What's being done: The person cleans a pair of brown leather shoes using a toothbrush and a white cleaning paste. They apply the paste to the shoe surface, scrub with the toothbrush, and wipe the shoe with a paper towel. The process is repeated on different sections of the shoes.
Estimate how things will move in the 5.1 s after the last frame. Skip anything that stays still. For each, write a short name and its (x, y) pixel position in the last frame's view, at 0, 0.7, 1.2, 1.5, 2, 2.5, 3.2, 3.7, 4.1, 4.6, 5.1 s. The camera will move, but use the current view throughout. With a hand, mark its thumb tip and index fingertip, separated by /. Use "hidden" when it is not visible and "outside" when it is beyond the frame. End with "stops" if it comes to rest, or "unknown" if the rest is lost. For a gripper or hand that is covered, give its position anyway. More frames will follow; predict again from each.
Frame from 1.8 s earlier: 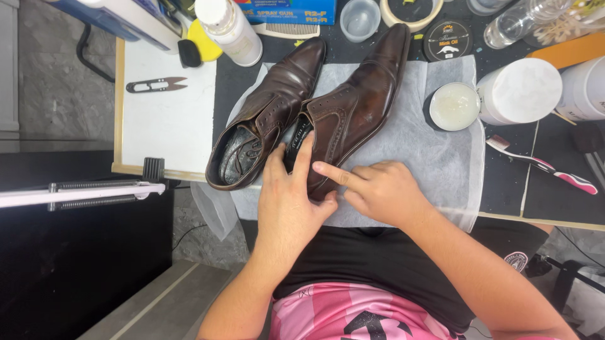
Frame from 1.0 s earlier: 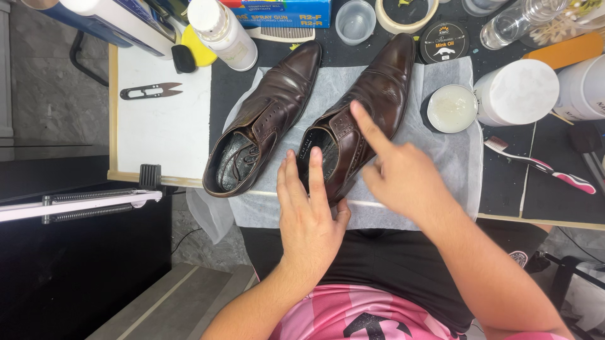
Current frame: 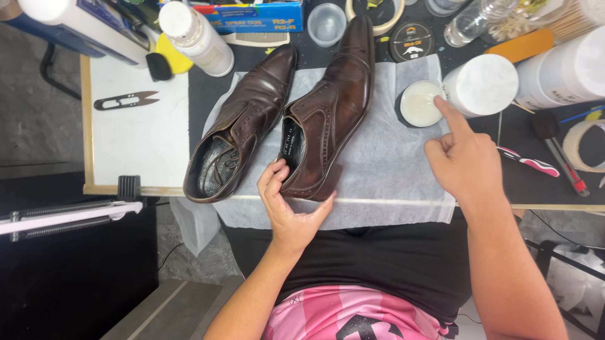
brown leather shoe: (333, 109) (341, 103) (342, 101) (340, 99) (343, 97) (339, 101) (342, 102) (341, 103) (343, 103) (337, 101) (334, 100)
left hand: (333, 194)/(284, 169) (347, 194)/(298, 176) (347, 194)/(300, 174) (345, 194)/(300, 172) (345, 193)/(302, 171) (344, 194)/(301, 171) (342, 195)/(304, 170) (343, 196)/(304, 170) (343, 195)/(304, 172) (343, 196)/(300, 172) (318, 180)/(300, 165)
right hand: (434, 145)/(436, 101) (384, 185)/(364, 153) (347, 202)/(314, 181) (349, 197)/(316, 173) (348, 187)/(318, 162) (340, 200)/(310, 182) (349, 208)/(318, 182) (351, 212)/(318, 186) (367, 199)/(337, 175) (492, 166)/(489, 154) (516, 168)/(520, 159)

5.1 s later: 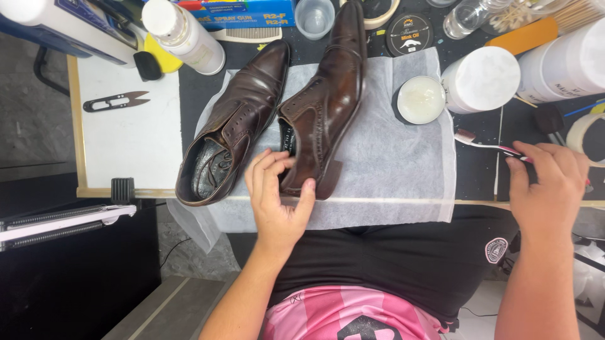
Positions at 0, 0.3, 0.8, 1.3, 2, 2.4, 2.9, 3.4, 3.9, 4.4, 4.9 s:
pink and white toothbrush: (509, 151) (511, 158) (480, 133) (455, 145) (355, 179) (358, 175) (334, 183) (343, 182) (354, 186) (345, 188) (354, 190)
left hand: (310, 182)/(291, 166) (312, 165)/(297, 143) (313, 185)/(288, 140) (325, 202)/(288, 142) (286, 207)/(296, 148) (284, 211)/(301, 150) (284, 219)/(306, 150) (278, 219)/(306, 152) (278, 210)/(305, 150) (275, 205)/(308, 152) (276, 198)/(305, 148)
right hand: (516, 164)/(520, 155) (515, 163)/(515, 154) (476, 140)/(480, 130) (448, 155)/(450, 142) (372, 180)/(367, 170) (382, 180)/(373, 170) (363, 182)/(356, 174) (366, 184)/(359, 174) (372, 183)/(368, 174) (360, 187)/(357, 179) (370, 185)/(367, 177)

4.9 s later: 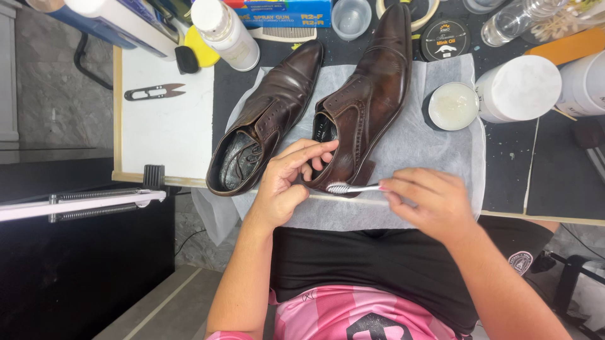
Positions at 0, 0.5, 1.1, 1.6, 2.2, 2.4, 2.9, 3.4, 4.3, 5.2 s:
brown leather shoe: (366, 101) (364, 100) (366, 100) (370, 100) (370, 103) (365, 102) (363, 101) (390, 100) (386, 111) (365, 124)
pink and white toothbrush: (386, 188) (391, 177) (414, 160) (416, 154) (403, 174) (419, 150) (418, 170) (495, 154) (491, 146) (436, 153)
left hand: (301, 193)/(333, 146) (306, 195)/(332, 146) (313, 194)/(334, 145) (323, 195)/(340, 145) (322, 194)/(338, 147) (329, 187)/(333, 142) (347, 129)/(330, 109) (392, 182)/(393, 156) (386, 191)/(329, 145) (327, 178)/(300, 147)
right hand: (394, 187)/(391, 179) (395, 177)/(392, 167) (413, 171)/(411, 163) (423, 165)/(422, 161) (406, 180)/(403, 168) (415, 159)/(417, 145) (420, 176)/(424, 162) (490, 161)/(498, 150) (494, 153)/(497, 140) (429, 163)/(431, 146)

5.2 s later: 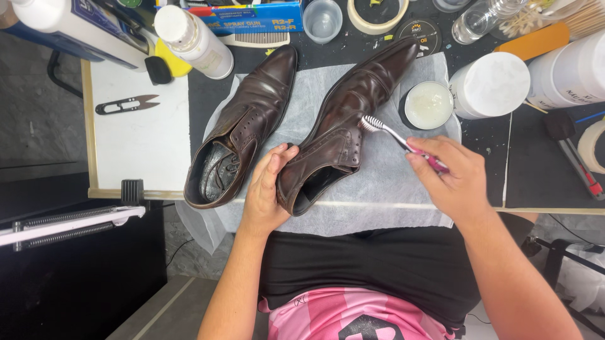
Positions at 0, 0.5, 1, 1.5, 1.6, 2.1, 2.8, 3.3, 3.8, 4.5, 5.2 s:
brown leather shoe: (342, 126) (343, 126) (329, 127) (334, 129) (336, 128) (331, 124) (339, 131) stops
pink and white toothbrush: (415, 150) (404, 165) (486, 164) (502, 134) stops
left hand: (309, 181)/(277, 154) (309, 182)/(277, 153) (317, 202)/(252, 152) (318, 204)/(266, 148) (317, 197)/(263, 152) (305, 183)/(264, 152) (310, 188)/(263, 149) stops
right hand: (409, 161)/(410, 144) (401, 170)/(405, 160) (483, 167)/(490, 160) (446, 150)/(452, 119) (422, 150)/(432, 109) (418, 152)/(422, 119) (367, 183)/(347, 157) (370, 168)/(357, 129) (361, 182)/(339, 152) (370, 169)/(356, 124) (374, 162)/(361, 110)

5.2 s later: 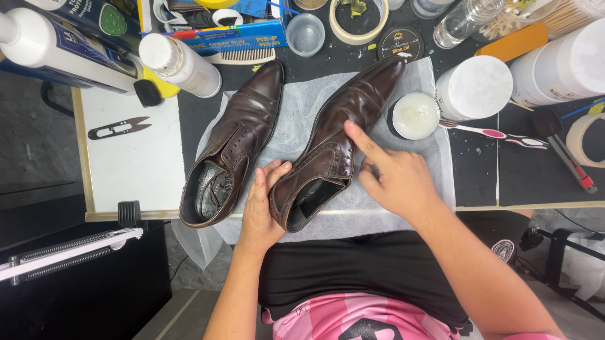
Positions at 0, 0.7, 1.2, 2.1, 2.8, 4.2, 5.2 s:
brown leather shoe: (333, 142) (332, 146) (329, 141) (303, 134) (330, 134) (325, 131) (326, 130)
left hand: (308, 202)/(258, 169) (303, 198)/(257, 170) (307, 204)/(266, 197) (301, 227)/(256, 162) (294, 229)/(307, 174) (300, 187)/(298, 173) (298, 187)/(298, 173)
right hand: (368, 170)/(351, 120) (377, 178)/(374, 127) (366, 197)/(343, 160) (427, 164)/(428, 119) (411, 160)/(406, 114) (366, 190)/(348, 152) (364, 180)/(343, 156)

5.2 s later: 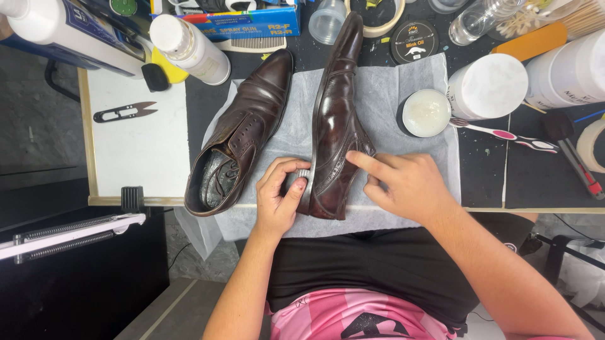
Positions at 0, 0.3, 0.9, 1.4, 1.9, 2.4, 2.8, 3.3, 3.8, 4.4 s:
left hand: (305, 179)/(305, 166) (301, 179)/(304, 165) (296, 176)/(302, 165) (297, 176)/(304, 165) (299, 173)/(305, 164) (297, 174)/(303, 165) (296, 173)/(302, 163) (296, 173)/(302, 163) (297, 171)/(303, 161) (298, 199)/(307, 161)
right hand: (372, 176)/(352, 150) (371, 185)/(347, 160) (358, 208)/(335, 177) (355, 218)/(326, 197) (349, 219)/(318, 194) (369, 215)/(339, 193) (364, 220)/(335, 199) (353, 225)/(326, 202) (396, 193)/(378, 173) (428, 152)/(424, 120)

